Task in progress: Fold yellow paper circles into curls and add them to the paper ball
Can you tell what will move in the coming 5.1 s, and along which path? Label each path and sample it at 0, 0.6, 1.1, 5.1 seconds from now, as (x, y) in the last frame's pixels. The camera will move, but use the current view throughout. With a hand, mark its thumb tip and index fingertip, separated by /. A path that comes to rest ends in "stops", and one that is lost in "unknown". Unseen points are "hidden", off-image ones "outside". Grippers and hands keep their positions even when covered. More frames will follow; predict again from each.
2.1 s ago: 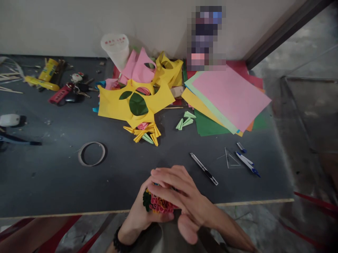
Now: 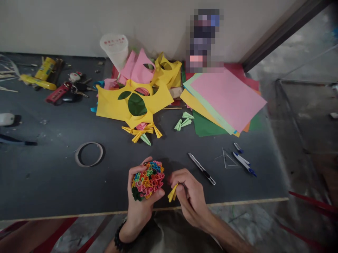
yellow folded paper curl: (173, 193) (174, 200) (167, 203) (175, 187)
right hand: (176, 186)/(171, 187) (176, 198)/(167, 191) (167, 198)/(161, 192) (171, 191)/(167, 178)

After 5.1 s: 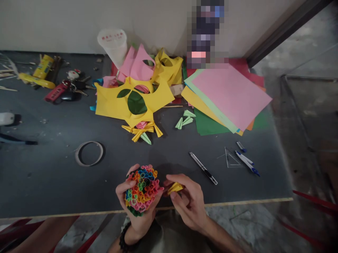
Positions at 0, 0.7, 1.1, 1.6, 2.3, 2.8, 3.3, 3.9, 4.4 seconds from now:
multicolored paper ball: hidden (137, 183) (144, 187) (150, 190) (153, 188) (152, 188) (153, 189) (155, 190) (150, 188)
yellow folded paper curl: (175, 188) (169, 181) (169, 184) (172, 191) (174, 192) (173, 187) (170, 189) (174, 190) (169, 195)
right hand: (172, 192)/(167, 178) (169, 186)/(166, 188) (172, 188)/(170, 184) (170, 193)/(171, 195) (170, 194)/(173, 195) (174, 189)/(170, 185) (176, 186)/(173, 187) (174, 188)/(172, 192) (168, 195)/(168, 195)

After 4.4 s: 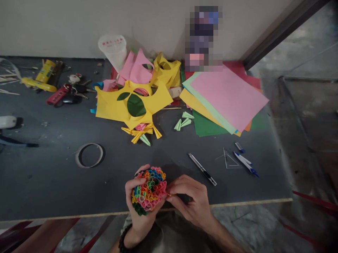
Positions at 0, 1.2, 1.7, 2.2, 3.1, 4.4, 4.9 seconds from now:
multicolored paper ball: (149, 189) (147, 190) hidden hidden (154, 189) (164, 202) (164, 212)
right hand: (167, 196)/(167, 196) (166, 202)/(165, 191) (164, 199)/(164, 189) (163, 200)/(162, 194) (173, 193)/(169, 192) (160, 228)/(153, 193) (160, 220)/(150, 219)

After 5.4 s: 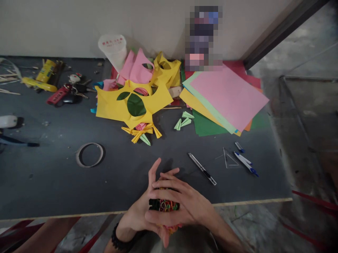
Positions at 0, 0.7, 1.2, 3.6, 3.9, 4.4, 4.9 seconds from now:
multicolored paper ball: (165, 211) (170, 204) (169, 198) (161, 199) (150, 182) (145, 182) (145, 180)
light green folded paper curl: (178, 124) (178, 124) (178, 124) (178, 124) (178, 124) (178, 142) (178, 169)
left hand: (173, 246)/(165, 169) (166, 240)/(162, 162) unknown
right hand: (160, 214)/(151, 220) (166, 202)/(157, 202) (168, 194)/(152, 192) (162, 218)/(149, 201) (177, 181)/(171, 166) (182, 128)/(173, 125) (185, 169)/(171, 161)

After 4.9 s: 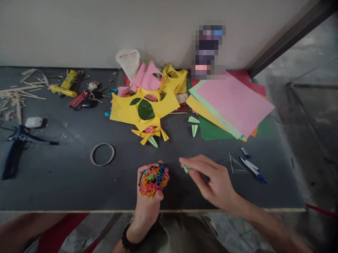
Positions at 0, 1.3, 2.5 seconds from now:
multicolored paper ball: (154, 179) (154, 183) (146, 185)
light green folded paper curl: (186, 169) (169, 167) (169, 167)
left hand: (161, 194)/(150, 169) (168, 192)/(146, 174) (161, 189)/(136, 179)
right hand: (192, 169)/(179, 161) (176, 201)/(171, 181) (163, 194)/(163, 196)

